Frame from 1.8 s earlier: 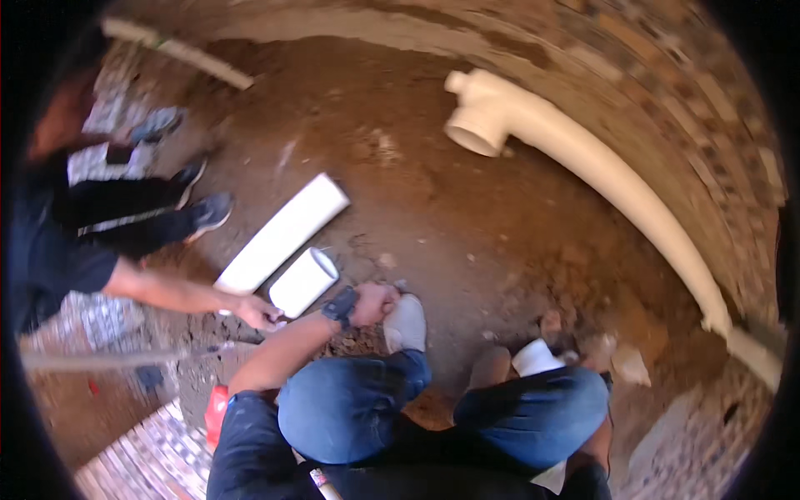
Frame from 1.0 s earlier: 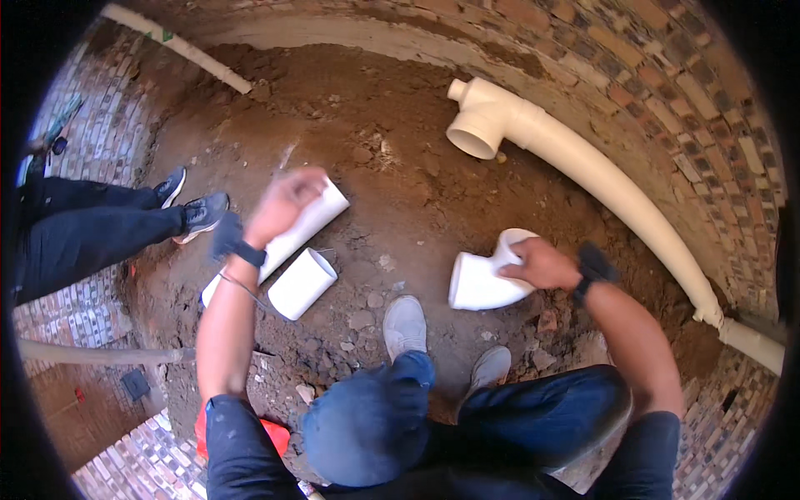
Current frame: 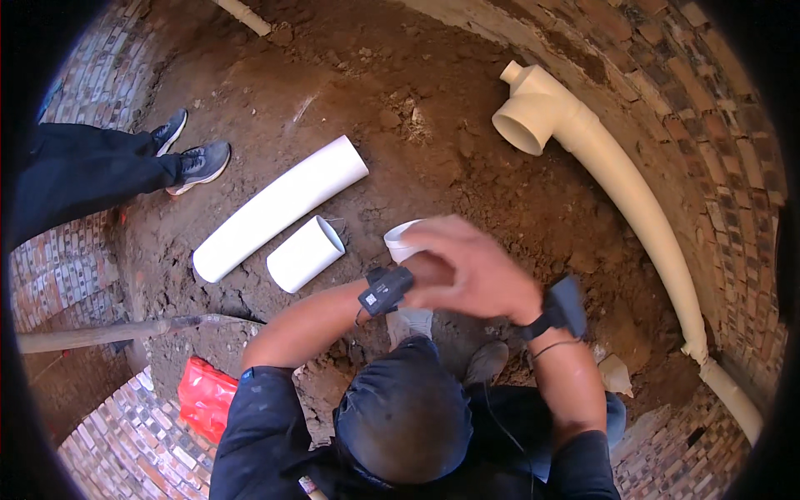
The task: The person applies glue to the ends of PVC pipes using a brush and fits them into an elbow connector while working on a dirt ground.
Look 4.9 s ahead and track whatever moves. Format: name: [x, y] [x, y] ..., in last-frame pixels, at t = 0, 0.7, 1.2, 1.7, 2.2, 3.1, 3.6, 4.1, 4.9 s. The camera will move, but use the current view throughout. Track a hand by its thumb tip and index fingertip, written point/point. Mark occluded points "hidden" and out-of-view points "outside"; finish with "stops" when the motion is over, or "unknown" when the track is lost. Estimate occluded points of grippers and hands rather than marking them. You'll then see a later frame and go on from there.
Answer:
white PVC elbow connector: [405, 242] [435, 259] [434, 259] [426, 259] [477, 278] [427, 257] [543, 262] [561, 302] [554, 256]
short white PVC pipe: [306, 254] [306, 254] [306, 254] [309, 258] [404, 237] [331, 212] [443, 289] [472, 338] [481, 303]
left hand: [441, 289]/[445, 274] [393, 270]/[392, 254] [362, 277]/[353, 248] [285, 254]/[291, 254] [342, 221]/[363, 204] [320, 208]/[301, 186] [449, 244]/[455, 214] [506, 290]/[499, 293] [517, 263]/[506, 258]
right hand: [418, 289]/[412, 239] [476, 234]/[486, 214] [448, 272]/[449, 263] [441, 275]/[448, 265] [492, 229]/[493, 223] [428, 279]/[439, 266] [559, 268]/[560, 264] [614, 328]/[613, 314] [617, 381]/[622, 386]

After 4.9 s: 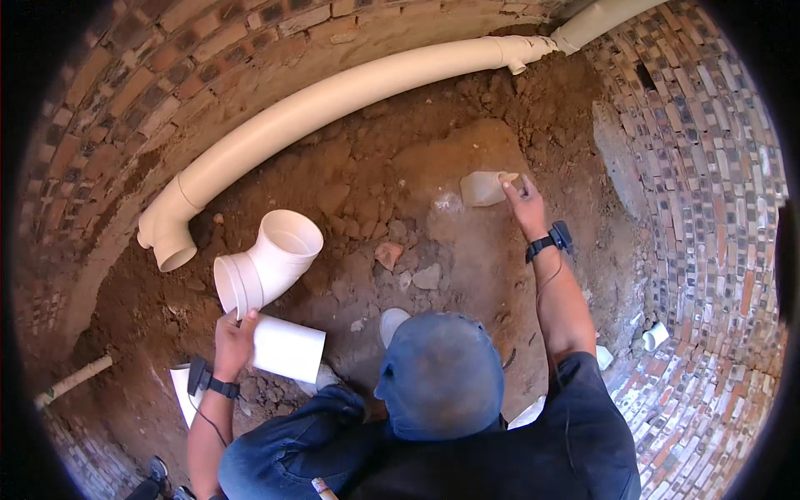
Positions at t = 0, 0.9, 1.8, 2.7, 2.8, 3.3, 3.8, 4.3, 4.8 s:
white PVC elbow connector: [269, 264] [400, 186] [408, 205] [397, 199] [401, 200] [384, 175] [376, 153] [379, 140] [355, 139]
short white PVC pipe: [286, 349] [383, 268] [376, 281] [365, 274] [368, 275] [371, 255] [386, 241] [397, 225] [383, 222]
wooden-handled glue brush: [508, 179] [522, 184] [480, 199] [474, 196] [478, 184] [533, 190] [517, 181] [493, 224] [461, 235]
left hand: [255, 309]/[257, 312] [375, 219]/[367, 218] [373, 234]/[365, 228] [357, 230]/[353, 221] [361, 233]/[357, 224] [357, 212]/[352, 205] [354, 195]/[348, 196] [362, 179]/[360, 181] [344, 177]/[341, 178]
right hand: [503, 183]/[520, 173] [538, 180]/[538, 179] [511, 195]/[504, 193] [497, 187]/[487, 186] [500, 181]/[492, 179] [552, 187]/[548, 188] [522, 176]/[521, 173] [535, 223]/[527, 218] [498, 224]/[491, 221]

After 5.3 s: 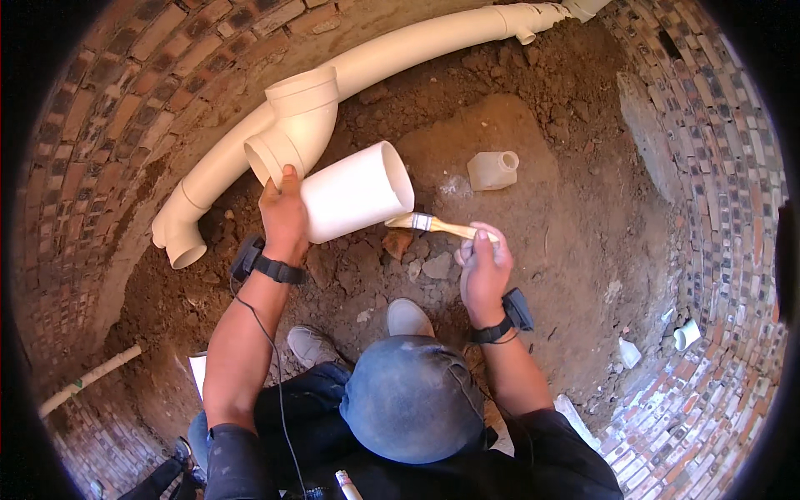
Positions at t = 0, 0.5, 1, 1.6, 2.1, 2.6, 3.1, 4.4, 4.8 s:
white PVC elbow connector: [295, 127] [329, 129] [328, 119] [304, 116] [306, 117] [255, 139] [286, 154] [237, 239] [232, 245]
short white PVC pipe: [355, 192] [366, 226] [364, 222] [356, 202] [326, 217] [286, 245] [274, 300] [356, 190] [361, 196]
wooden-handled glue brush: [440, 226] [454, 185] [443, 180] [452, 219] [544, 159] [513, 161] hidden hidden hidden
left hand: [291, 164]/[296, 160] [314, 176]/[318, 175] [313, 174]/[316, 170] [291, 163]/[301, 166] [281, 166]/[281, 167] [239, 194]/[239, 194] [220, 229]/[242, 221] [232, 298]/[226, 288] [215, 306]/[216, 292]
right hand: [483, 229]/[473, 221] [500, 176]/[490, 170] [481, 172]/[475, 168] [485, 217]/[476, 211] [570, 155]/[566, 155] [509, 161]/[514, 148] [283, 190]/[270, 166] [377, 170]/[376, 166] [395, 181]/[383, 181]

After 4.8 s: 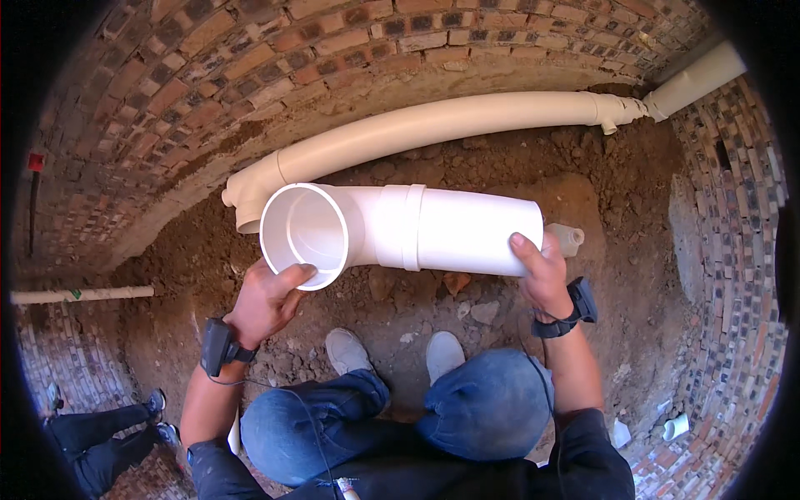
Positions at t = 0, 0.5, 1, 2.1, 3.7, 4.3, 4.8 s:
white PVC elbow connector: [344, 231] [345, 236] [347, 245] [322, 273] [343, 331] [350, 298] [314, 295]
short white PVC pipe: [480, 232] [485, 237] [494, 239] [481, 243] [471, 298] [447, 229] [354, 243]
left hand: [301, 281]/[313, 269] [303, 294]/[315, 276] [316, 322]/[314, 291] [254, 314]/[278, 233] [317, 328]/[363, 267] [301, 259]/[346, 256] [288, 330]/[301, 330]
right hand: [516, 230]/[498, 226] [522, 238]/[501, 234] [532, 234]/[509, 228] [536, 262]/[515, 242] [479, 340]/[466, 299] [466, 223]/[456, 220] [343, 223]/[356, 229]

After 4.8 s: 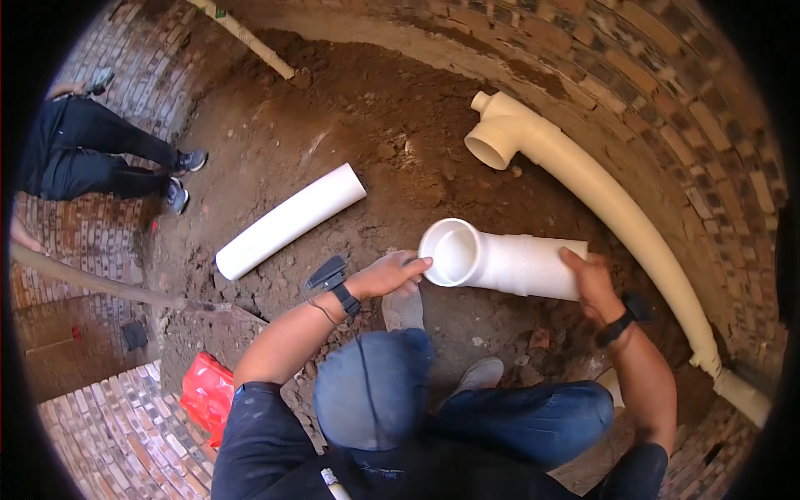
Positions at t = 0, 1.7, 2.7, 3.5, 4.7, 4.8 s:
white PVC elbow connector: [475, 257] [449, 242] [479, 234] [494, 231] stops
short white PVC pipe: [554, 269] [388, 240] [420, 211] stops
long white PVC pipe: [289, 220] [292, 219] [395, 278] [427, 290] [451, 294] [462, 302]
left hand: [429, 260]/[424, 263] [303, 230]/[302, 184] [381, 304]/[398, 238] [394, 321]/[441, 255] [425, 313]/[451, 274] [433, 320]/[468, 280]
right hand: [561, 247]/[555, 254] [477, 248]/[480, 242] [517, 254]/[527, 247] [592, 262]/[594, 253] [595, 432]/[610, 420] [591, 430]/[603, 426]

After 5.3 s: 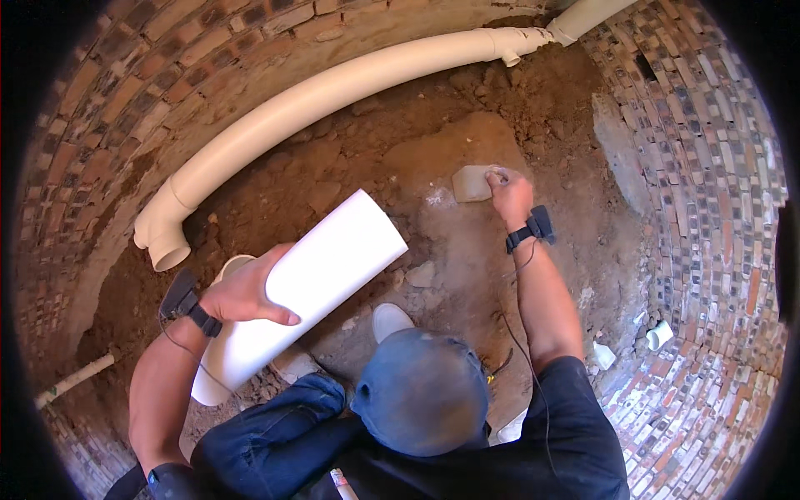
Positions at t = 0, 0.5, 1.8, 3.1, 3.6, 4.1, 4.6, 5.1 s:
long white PVC pipe: [302, 290] [330, 288] [307, 293] [312, 308] [309, 306] [295, 286] [308, 303] [224, 301]
wooden-handled glue brush: [499, 176] [511, 171] [423, 200] [410, 185] [390, 180] [422, 225] [376, 190] [536, 175]
left hand: [295, 322]/[298, 246] [332, 305]/[340, 247] [311, 295]/[321, 255] [307, 318]/[322, 270] [305, 317]/[322, 271] [279, 288]/[303, 250] [283, 316]/[314, 271] [198, 314]/[224, 263]
right hand: [488, 170]/[497, 165] [531, 163]/[533, 159] [462, 189]/[455, 186] [436, 142]/[426, 148] [403, 148]/[404, 154] [466, 204]/[455, 205] [411, 153]/[402, 159] [565, 168]/[560, 167]

